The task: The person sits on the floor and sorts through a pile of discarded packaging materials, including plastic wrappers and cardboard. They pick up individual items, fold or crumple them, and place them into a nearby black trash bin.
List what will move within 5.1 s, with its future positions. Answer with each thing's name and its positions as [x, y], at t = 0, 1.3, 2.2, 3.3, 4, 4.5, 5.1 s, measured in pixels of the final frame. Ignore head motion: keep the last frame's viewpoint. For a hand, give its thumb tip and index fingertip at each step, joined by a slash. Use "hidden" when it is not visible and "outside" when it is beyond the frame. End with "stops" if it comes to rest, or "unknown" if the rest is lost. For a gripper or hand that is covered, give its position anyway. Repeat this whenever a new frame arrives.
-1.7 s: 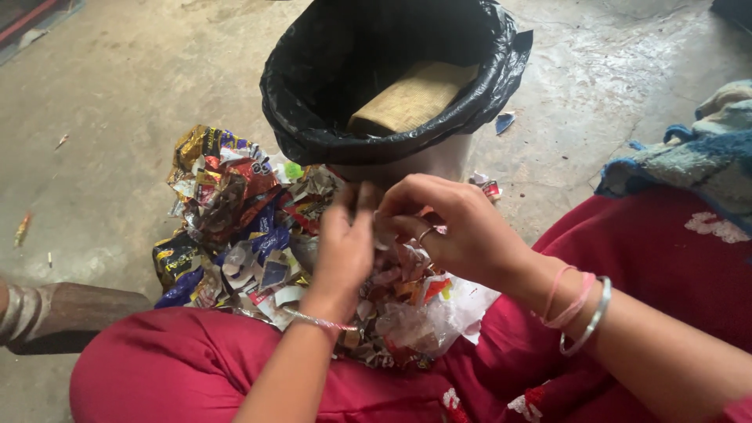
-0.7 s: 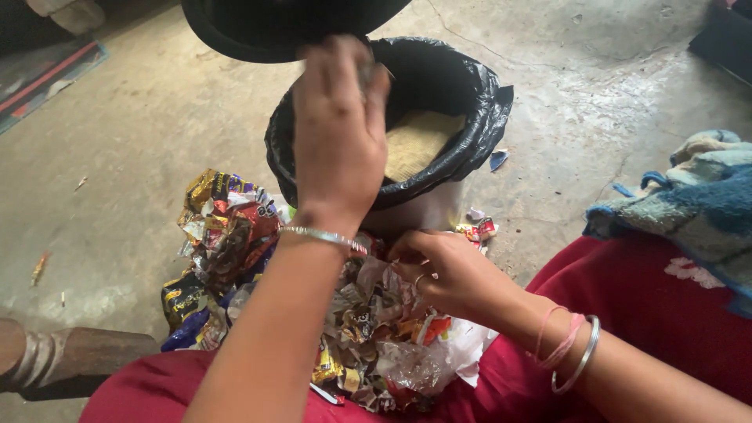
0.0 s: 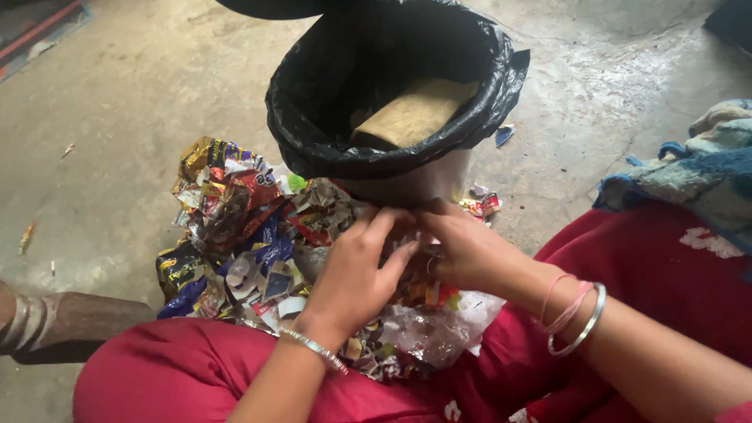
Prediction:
orange snack wrapper: [437, 293] [409, 229] [387, 225] [391, 226] [409, 221] [376, 23] [378, 93]
left hand: [411, 247]/[407, 220] [386, 220]/[384, 202] [348, 205]/[346, 184] [381, 223]/[394, 197] [417, 226]/[403, 194] [395, 72]/[359, 13] [382, 122]/[352, 104]
right hand: [433, 262]/[415, 221] [413, 197]/[421, 203] [399, 230]/[414, 213] [432, 175]/[425, 176] [439, 172]/[425, 217] [448, 167]/[422, 212] [422, 201]/[417, 199]

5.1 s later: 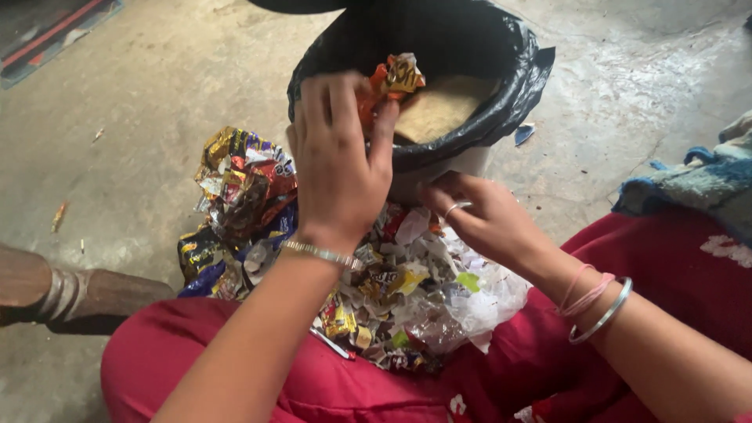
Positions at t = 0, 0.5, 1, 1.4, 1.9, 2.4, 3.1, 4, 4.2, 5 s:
orange snack wrapper: [390, 85] [375, 100] stops
clear plastic wrapper with yellow edge: hidden hidden hidden hidden hidden [379, 268] [392, 261] [390, 257] [393, 267] [393, 267]
left hand: [394, 111]/[364, 93] [404, 255]/[381, 212] [388, 244]/[381, 230] [405, 225]/[403, 216] [375, 283]/[385, 234] [386, 225]/[399, 202] [396, 219]/[388, 199] [376, 220]/[384, 201] [395, 214]/[394, 207] [413, 234]/[399, 204]
right hand: [430, 193]/[426, 192] [424, 253]/[405, 216] [404, 277]/[396, 239] [405, 243]/[401, 217] [422, 243]/[401, 227] [400, 228]/[400, 222] [435, 233]/[413, 207] [416, 228]/[407, 211] [423, 225]/[407, 214] [425, 218]/[413, 206]

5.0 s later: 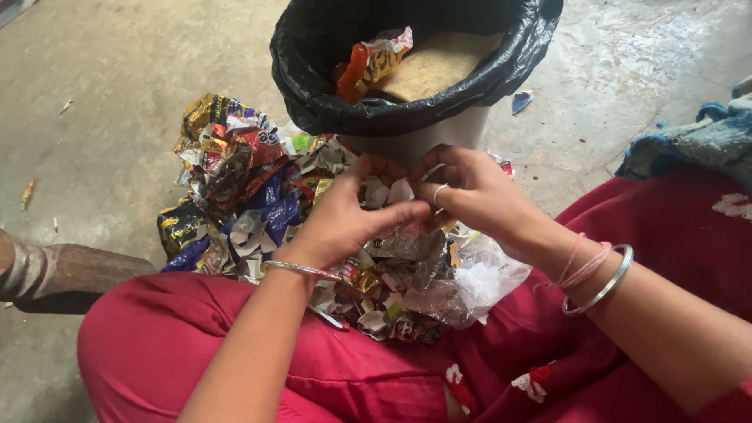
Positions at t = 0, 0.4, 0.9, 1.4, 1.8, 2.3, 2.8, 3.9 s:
left hand: [414, 208]/[398, 176] [395, 189]/[400, 184] [365, 171]/[376, 183] [386, 191]/[396, 183] [372, 180]/[387, 195] [398, 177]/[395, 194] [392, 173]/[388, 189] [397, 173]/[398, 177]
right hand: [427, 191]/[413, 178] [405, 195]/[416, 189] [421, 176]/[421, 173] [409, 185]/[409, 184] [420, 169]/[412, 190] [406, 208]/[414, 203] [407, 209]/[395, 202] [417, 189]/[419, 171]

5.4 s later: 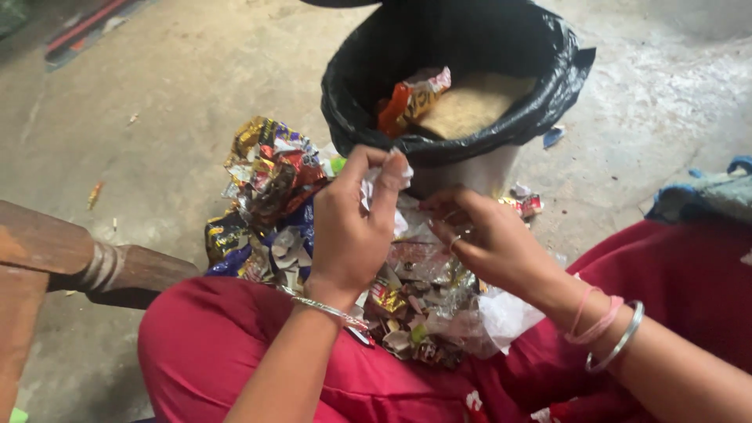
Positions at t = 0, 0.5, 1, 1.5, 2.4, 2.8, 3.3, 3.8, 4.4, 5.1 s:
white paper scrap: [387, 183] [445, 32] [478, 89] stops
clear plastic wrapper with yellow edge: [417, 253] [417, 253] [417, 253] [419, 243] [417, 239] [433, 234] [421, 223] [437, 225] [402, 193] [431, 230]
left hand: [399, 157]/[395, 171] outside [374, 146]/[362, 140] [404, 257]/[413, 219] [401, 214]/[406, 194] [427, 233]/[423, 195] [384, 206]/[394, 183] [440, 256]/[425, 186] [382, 208]/[367, 169] [416, 232]/[396, 167]
right hand: [432, 227]/[429, 205] [439, 229]/[428, 216] [436, 236]/[426, 218] [439, 254]/[422, 221] [434, 227]/[435, 195] [457, 204]/[452, 186] [441, 216]/[457, 173] [461, 205]/[460, 166] [465, 208]/[463, 191] [438, 218]/[444, 200]

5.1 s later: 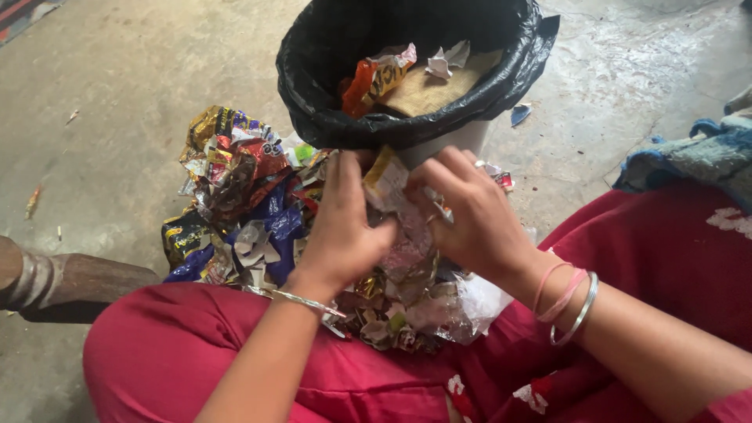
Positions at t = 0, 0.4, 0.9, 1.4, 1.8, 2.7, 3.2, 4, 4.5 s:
clear plastic wrapper with yellow edge: [397, 211] [409, 218] [415, 236] [413, 241] [406, 245] [381, 240] [377, 241] [373, 198] [381, 183]
left hand: [389, 218]/[364, 149] [403, 229]/[390, 150] [396, 212]/[365, 147] [392, 199]/[383, 177] [357, 207]/[369, 183] [339, 194]/[340, 183] [332, 188]/[332, 181] [320, 171]/[325, 165] [365, 184]/[351, 148]
right hand: [410, 201]/[415, 182] [392, 229]/[413, 192] [411, 198]/[426, 191] [417, 208]/[434, 204] [415, 215]/[430, 208] [411, 224]/[424, 219] [413, 226]/[421, 220] [396, 230]/[414, 163] [421, 207]/[415, 180]

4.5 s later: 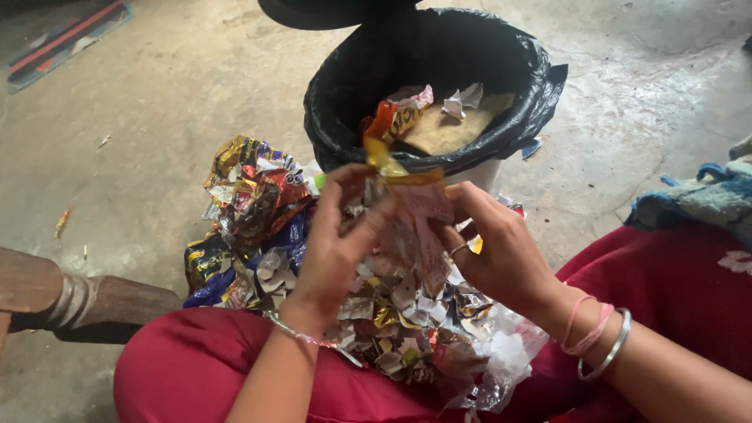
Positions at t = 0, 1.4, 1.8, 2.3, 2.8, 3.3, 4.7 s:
clear plastic wrapper with yellow edge: [409, 211] [443, 100] [451, 127] [448, 116] stops
left hand: [388, 209]/[375, 173] [483, 133]/[457, 122] [477, 147]/[442, 161] [444, 104]/[443, 128] [415, 260]/[406, 235] [417, 311]/[412, 263] [407, 294]/[405, 241]
right hand: [439, 231]/[435, 205] [499, 174]/[490, 162] [474, 208]/[468, 193] [439, 239]/[433, 228] [434, 275]/[419, 231] [441, 270]/[423, 251] [429, 259]/[435, 247]

